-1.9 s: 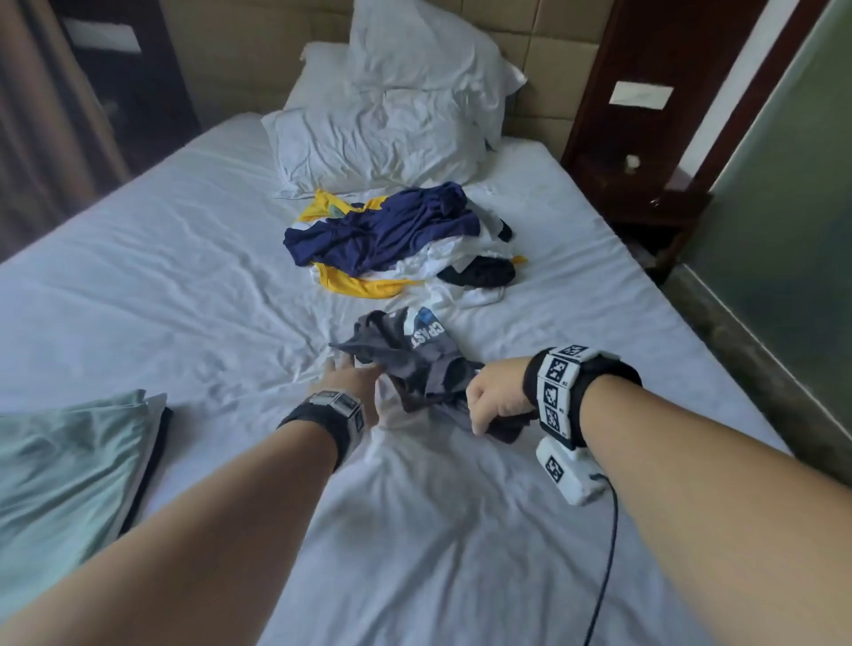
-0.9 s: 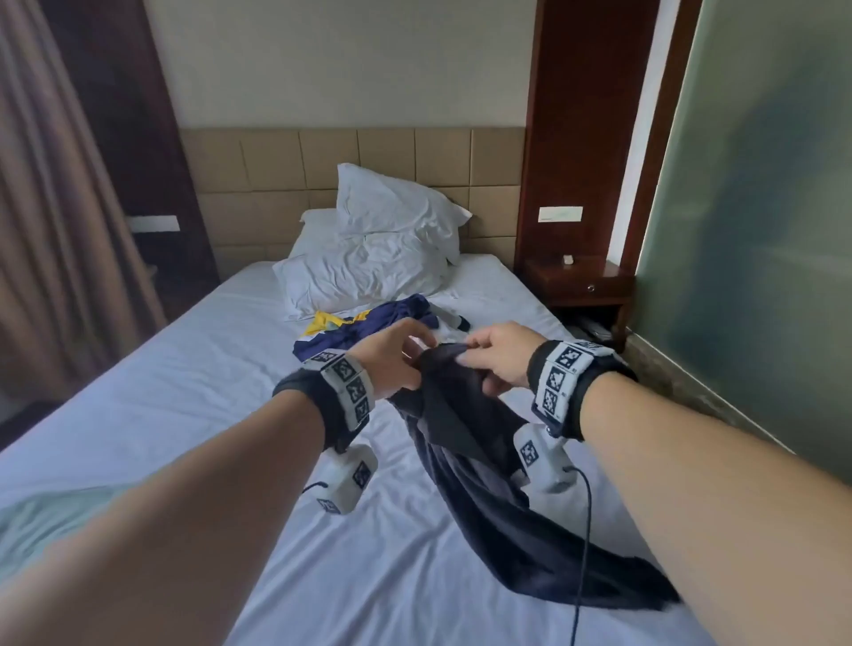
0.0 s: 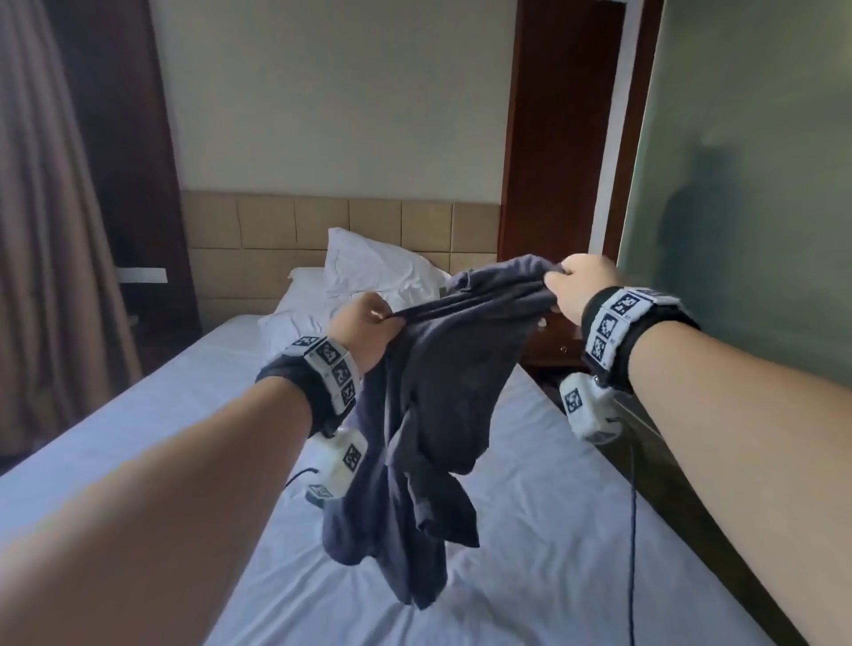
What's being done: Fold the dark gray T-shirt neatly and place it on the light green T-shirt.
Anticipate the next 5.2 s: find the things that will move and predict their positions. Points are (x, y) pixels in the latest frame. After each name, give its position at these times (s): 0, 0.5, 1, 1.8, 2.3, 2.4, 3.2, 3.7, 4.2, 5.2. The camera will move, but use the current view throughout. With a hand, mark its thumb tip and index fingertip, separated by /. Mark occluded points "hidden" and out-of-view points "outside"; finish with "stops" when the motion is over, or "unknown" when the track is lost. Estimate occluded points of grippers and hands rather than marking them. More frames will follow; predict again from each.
dark gray T-shirt: (426, 406) (369, 466) (459, 457) (406, 533) (413, 518) (419, 510) (459, 501) (412, 492) (394, 500) (384, 637)
left hand: (402, 314)/(392, 317) (412, 332)/(394, 316) (449, 415)/(432, 425) (435, 420)/(420, 407) (425, 373)/(417, 374) (405, 354)/(411, 364) (397, 344)/(385, 348) (346, 320)/(334, 322) (299, 313)/(294, 309) outside/(327, 599)
right hand: (554, 281)/(555, 294) (405, 347)/(428, 349) (432, 314)/(466, 340) (442, 376)/(435, 371) (406, 386)/(416, 369) (422, 357)/(427, 357) (553, 348)/(520, 354) (519, 352)/(511, 345) (502, 366)/(495, 354) outside/(465, 642)

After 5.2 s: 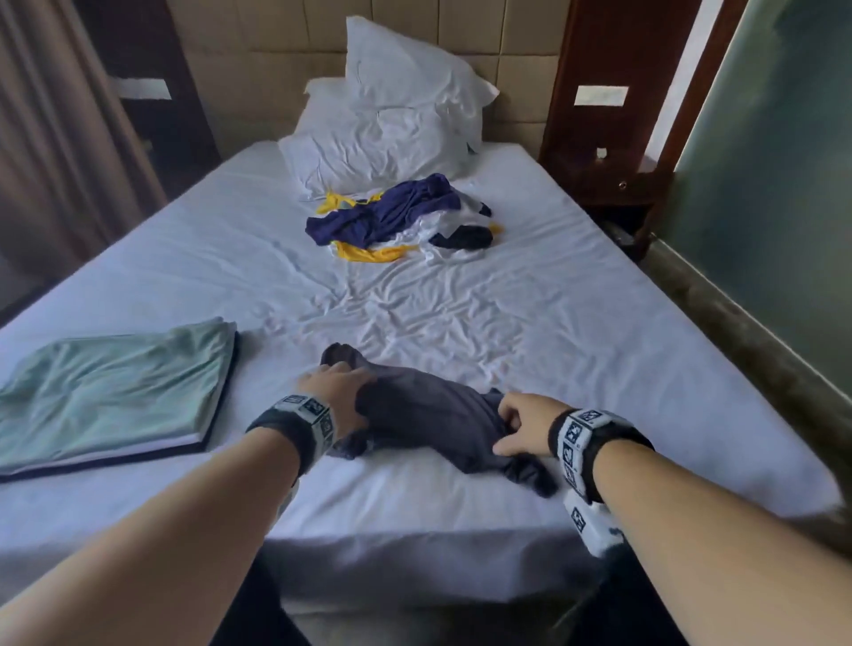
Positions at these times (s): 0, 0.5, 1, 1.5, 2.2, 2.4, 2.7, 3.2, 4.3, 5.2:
dark gray T-shirt: (429, 416) (419, 423) (407, 346) (424, 336) (460, 35) (441, 205) (452, 316) (450, 317) (465, 381) (451, 407)
left hand: (367, 421)/(374, 386) (335, 371)/(333, 363) (289, 234)/(270, 250) (296, 200)/(292, 198) outside (336, 195)/(335, 180) (359, 361)/(350, 375) (375, 374)/(364, 360) (331, 434)/(326, 439) (335, 323)/(334, 326)
right hand: (495, 451)/(504, 424) (488, 460)/(498, 437) (558, 243)/(557, 252) (580, 144)/(589, 152) outside (554, 157)/(549, 158) (545, 351)/(556, 363) (535, 360)/(543, 375) (633, 433)/(634, 424) (479, 349)/(476, 348)

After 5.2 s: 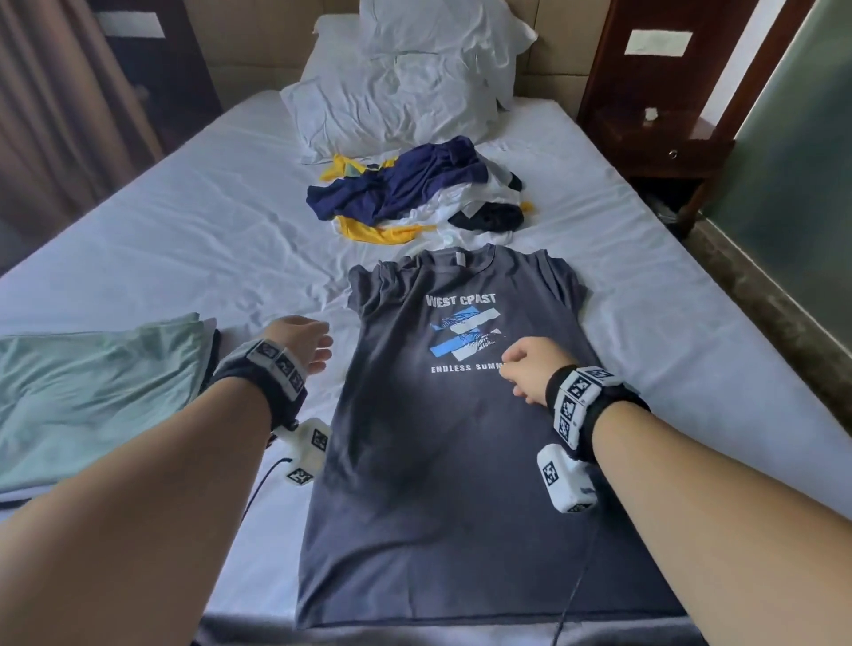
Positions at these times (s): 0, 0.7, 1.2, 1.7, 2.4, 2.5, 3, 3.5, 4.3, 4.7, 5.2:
dark gray T-shirt: (466, 440) (436, 382) (424, 386) (427, 377) (421, 372) (421, 368) (434, 384) (439, 384) (432, 383) (468, 391) (502, 379)
left hand: (330, 326)/(329, 329) (326, 270)/(323, 267) (282, 306)/(277, 294) (295, 300)/(292, 303) (285, 303)/(282, 306) (288, 289)/(285, 288) (353, 315)/(347, 310) (369, 320)/(347, 314) (368, 322)/(348, 318) (376, 305)/(343, 305) (546, 324)/(509, 296)
right hand: (505, 370)/(500, 368) (371, 292)/(387, 273) (321, 321)/(352, 279) (320, 298)/(355, 272) (341, 258)/(355, 251) (362, 253)/(365, 270) (400, 273)/(415, 267) (425, 278)/(420, 263) (352, 302)/(351, 276) (537, 285)/(538, 294) (558, 280)/(568, 297)

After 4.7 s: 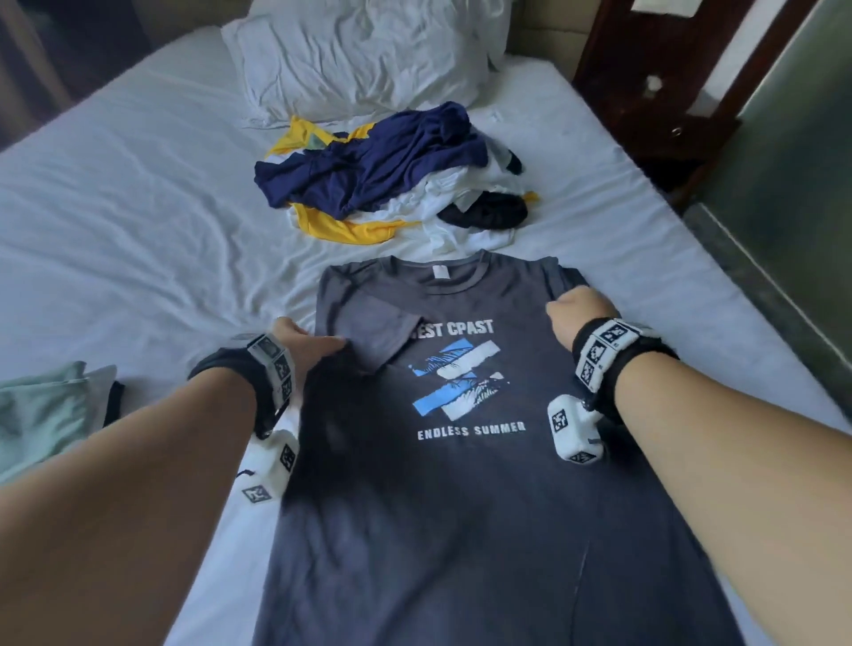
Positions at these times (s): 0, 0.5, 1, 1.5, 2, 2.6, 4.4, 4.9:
dark gray T-shirt: (473, 459) (511, 433) (528, 438) (519, 435) (520, 434) (491, 442) outside hidden
left hand: (349, 337)/(304, 332) (570, 363)/(518, 319) (576, 365)/(516, 320) (575, 365)/(517, 319) (571, 367)/(508, 327) (493, 334)/(450, 296) outside unknown
right hand: (559, 313)/(562, 326) (581, 301)/(589, 320) (631, 330)/(627, 335) (646, 322)/(637, 310) (566, 315)/(565, 296) (529, 355)/(527, 314) outside unknown

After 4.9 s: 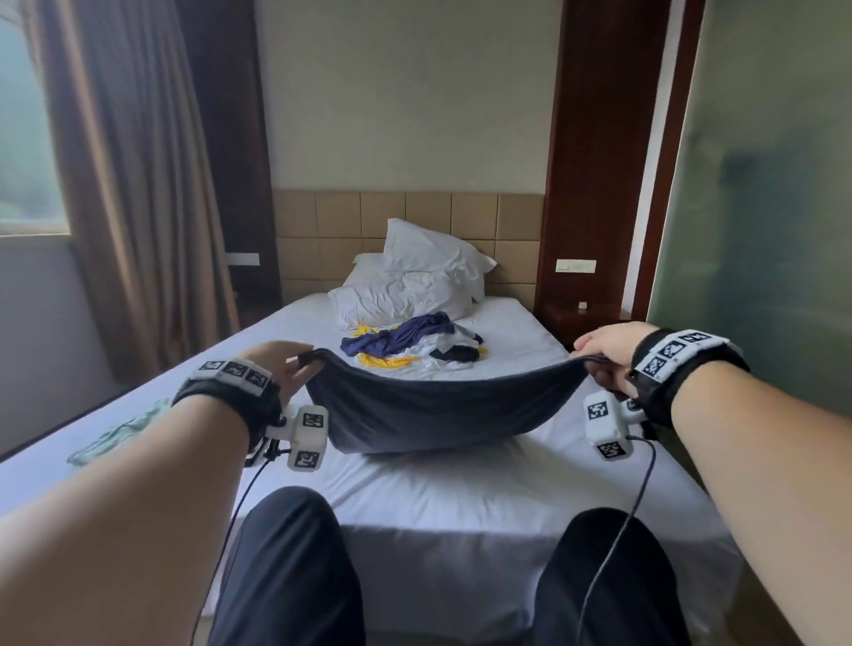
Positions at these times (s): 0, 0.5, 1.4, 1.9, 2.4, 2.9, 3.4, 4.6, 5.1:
dark gray T-shirt: (439, 410) (438, 409) (434, 441) (435, 437) (438, 427) stops
left hand: (313, 353)/(309, 349) (323, 361)/(319, 360) (357, 396)/(353, 388) (371, 395)/(366, 388) (336, 445)/(337, 448) (346, 441)/(345, 454) (355, 453)/(346, 471) (357, 451)/(350, 446) (373, 483)/(376, 438)
right hand: (583, 359)/(577, 352) (548, 352)/(554, 339) (514, 389)/(504, 393) (494, 392)/(498, 389) (543, 443)/(540, 447) (538, 447)/(541, 456) (534, 456)/(534, 460) (529, 457)/(537, 454) (519, 471)/(521, 444)

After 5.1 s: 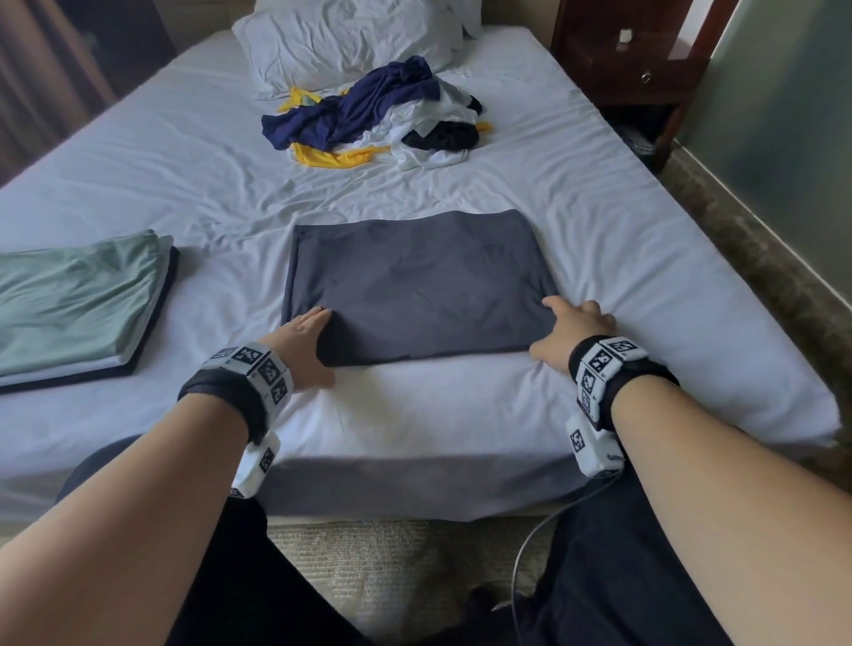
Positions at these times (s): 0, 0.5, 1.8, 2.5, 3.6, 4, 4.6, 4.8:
dark gray T-shirt: (419, 286) (417, 287) (428, 350) (430, 378) (434, 366) (358, 347) (350, 369) (348, 370)
left hand: (329, 377)/(326, 304) (323, 365)/(334, 309) (265, 225)/(250, 241) (370, 303)/(345, 278) (346, 277)/(412, 265) (280, 298)/(297, 344) (294, 382)/(275, 395) (293, 388)/(264, 391)
right hand: (545, 348)/(548, 302) (544, 329)/(526, 313) (591, 230)/(599, 247) (478, 301)/(507, 273) (546, 357)/(548, 353) (296, 340)/(321, 329) (333, 410)/(360, 322) (323, 434)/(358, 325)

